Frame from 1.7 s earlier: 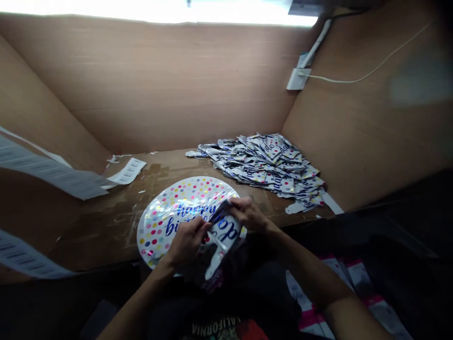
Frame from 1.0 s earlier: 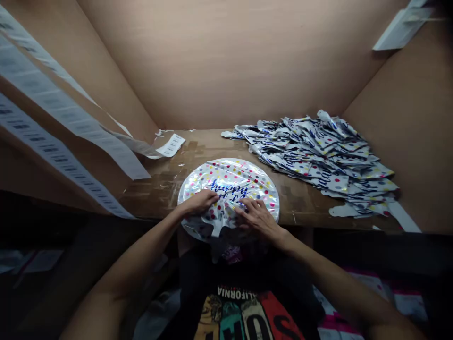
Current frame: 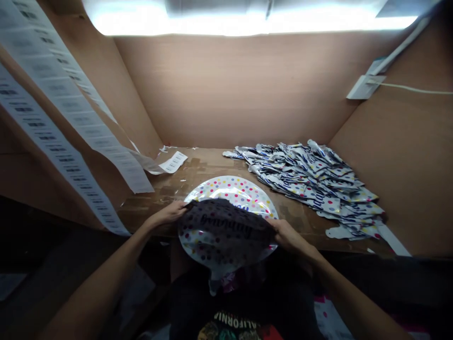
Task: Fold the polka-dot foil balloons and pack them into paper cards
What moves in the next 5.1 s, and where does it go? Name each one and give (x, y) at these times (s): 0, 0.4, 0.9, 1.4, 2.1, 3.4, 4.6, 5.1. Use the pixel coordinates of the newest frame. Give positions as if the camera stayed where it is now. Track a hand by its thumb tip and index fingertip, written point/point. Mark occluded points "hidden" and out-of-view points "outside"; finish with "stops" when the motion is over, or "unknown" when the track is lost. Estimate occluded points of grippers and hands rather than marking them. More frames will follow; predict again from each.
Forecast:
polka-dot foil birthday balloon: (226, 233) (232, 195) (255, 213) (271, 200) (252, 219) (254, 235) (320, 145) hidden
polka-dot foil birthday balloon: (230, 191) (230, 191) (230, 191) (230, 191) (230, 191) (230, 191) (230, 191) (228, 210)
left hand: (193, 208)/(189, 217) (204, 191)/(202, 188) (231, 199)/(221, 190) (244, 199)/(243, 202) (231, 211)/(228, 207) (248, 233)/(244, 231) (228, 238)/(234, 223) (225, 224)/(230, 210)
right hand: (267, 231)/(263, 231) (266, 195)/(268, 198) (298, 223)/(304, 226) (303, 201)/(302, 184) (277, 217)/(281, 223) (266, 214)/(261, 209) (325, 139)/(326, 136) (242, 240)/(240, 239)

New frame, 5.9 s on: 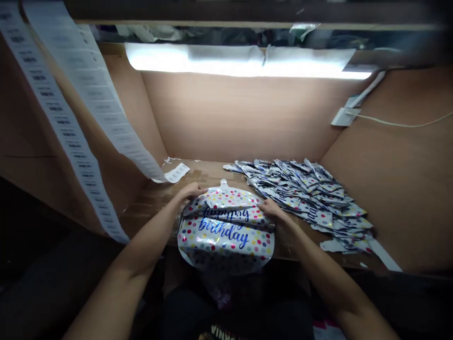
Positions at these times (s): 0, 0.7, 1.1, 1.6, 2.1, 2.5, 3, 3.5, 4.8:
polka-dot foil birthday balloon: (226, 206) (229, 208) (251, 221) (280, 210) (254, 229) (254, 229) (261, 231) (258, 249) hidden
left hand: (208, 196)/(200, 198) (210, 205)/(209, 199) (220, 207)/(214, 201) (240, 207)/(240, 211) (215, 236)/(214, 241) (246, 225)/(244, 218) (257, 224)/(255, 218) unknown

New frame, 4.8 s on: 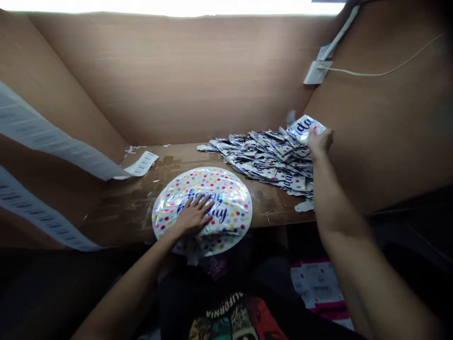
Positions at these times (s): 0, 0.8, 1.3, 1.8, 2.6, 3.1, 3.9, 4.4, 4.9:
polka-dot foil birthday balloon: (204, 210) (193, 209) (195, 192) (200, 188) (231, 214) (219, 210) (224, 207) (231, 224) (231, 228)
left hand: (210, 218)/(215, 205) (200, 215)/(192, 222) (195, 216)/(193, 196) (186, 199)/(181, 189) (216, 201)/(212, 200) (191, 231)/(196, 234) (226, 203)/(224, 204) (211, 216)/(216, 220) (205, 220)/(214, 223)

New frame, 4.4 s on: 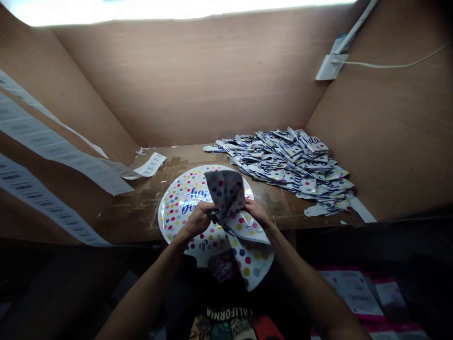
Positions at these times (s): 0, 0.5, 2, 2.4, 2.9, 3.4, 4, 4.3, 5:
polka-dot foil birthday balloon: (237, 225) (238, 229) (305, 121) (309, 144) stops
polka-dot foil birthday balloon: (195, 203) (195, 203) (195, 203) (200, 206) (194, 192) (206, 185) (233, 214) (243, 197) (225, 208)
left hand: (216, 216)/(221, 221) (210, 220)/(220, 223) (203, 237)/(201, 232) (202, 219)/(196, 226) (207, 215)/(204, 212) (199, 192)/(196, 185) (222, 200)/(212, 193) (221, 193)/(220, 195) (202, 211)/(199, 214)
right hand: (237, 205)/(236, 203) (239, 198)/(229, 210) (269, 179)/(266, 179) (223, 232)/(218, 217) unknown

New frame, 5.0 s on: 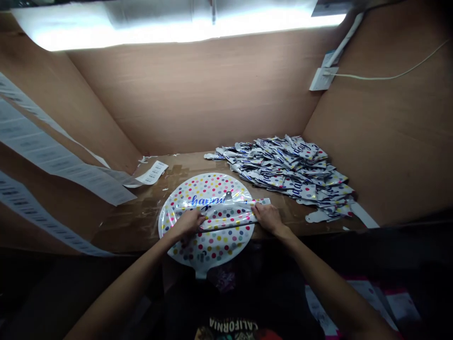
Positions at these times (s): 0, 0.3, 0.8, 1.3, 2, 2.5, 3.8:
polka-dot foil birthday balloon: (226, 215) (232, 214) (231, 227) (231, 232) (237, 221) (320, 135) (314, 136)
polka-dot foil birthday balloon: (207, 198) (207, 198) (207, 198) (207, 198) (207, 198) (208, 213) (211, 195)
left hand: (203, 219)/(201, 223) (227, 212)/(224, 209) (221, 217)/(220, 220) (228, 234)/(225, 231) (229, 214)/(227, 210) (201, 247)/(201, 243) (185, 200)/(183, 200)
right hand: (254, 209)/(257, 212) (258, 208)/(261, 208) (241, 211)/(239, 210) (242, 219)/(238, 213) (242, 213)/(239, 210) (307, 137)/(301, 131) (229, 184)/(236, 187)

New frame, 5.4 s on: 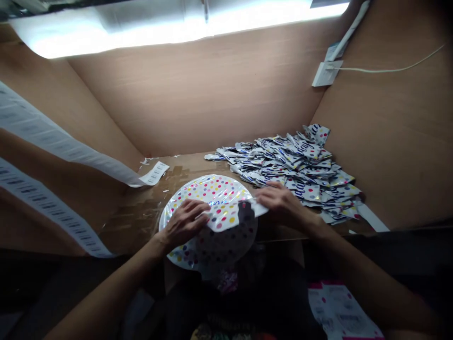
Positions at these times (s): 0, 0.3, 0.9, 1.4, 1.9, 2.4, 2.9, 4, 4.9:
polka-dot foil birthday balloon: (232, 212) (230, 220) (231, 216) (233, 239) (231, 240) (230, 244) (307, 143) (308, 139) (308, 139)
polka-dot foil birthday balloon: (205, 194) (205, 194) (205, 194) (205, 194) (205, 194) (205, 194) (199, 224) (190, 228) (204, 202)
left hand: (206, 220)/(209, 222) (200, 235)/(204, 237) (233, 214)/(230, 214) (215, 227)/(215, 228) (220, 243)/(219, 239) (225, 231)/(220, 241) (202, 252)/(202, 243) (201, 246)/(197, 213) (189, 200)/(187, 194)
right hand: (261, 205)/(255, 204) (259, 229)/(257, 231) (263, 210)/(266, 208) (242, 223)/(240, 223) (242, 237)/(239, 232) (236, 237)/(237, 239) (289, 147)/(280, 158) unknown

